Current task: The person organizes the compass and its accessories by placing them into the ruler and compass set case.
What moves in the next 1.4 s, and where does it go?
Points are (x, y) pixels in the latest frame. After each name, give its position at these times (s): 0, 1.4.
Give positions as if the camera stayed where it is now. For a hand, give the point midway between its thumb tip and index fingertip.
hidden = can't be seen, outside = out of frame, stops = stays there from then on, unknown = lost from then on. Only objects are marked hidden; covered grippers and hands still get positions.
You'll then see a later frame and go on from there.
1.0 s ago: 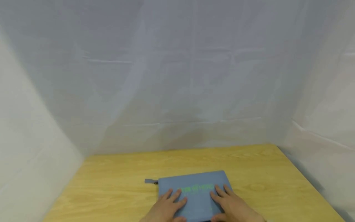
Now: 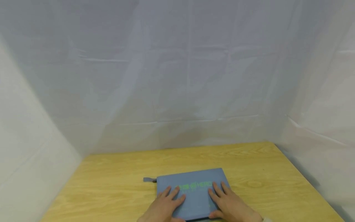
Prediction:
blue zippered compass set case: (194, 194) (191, 183)
left hand: (181, 205) (178, 193)
right hand: (203, 199) (201, 190)

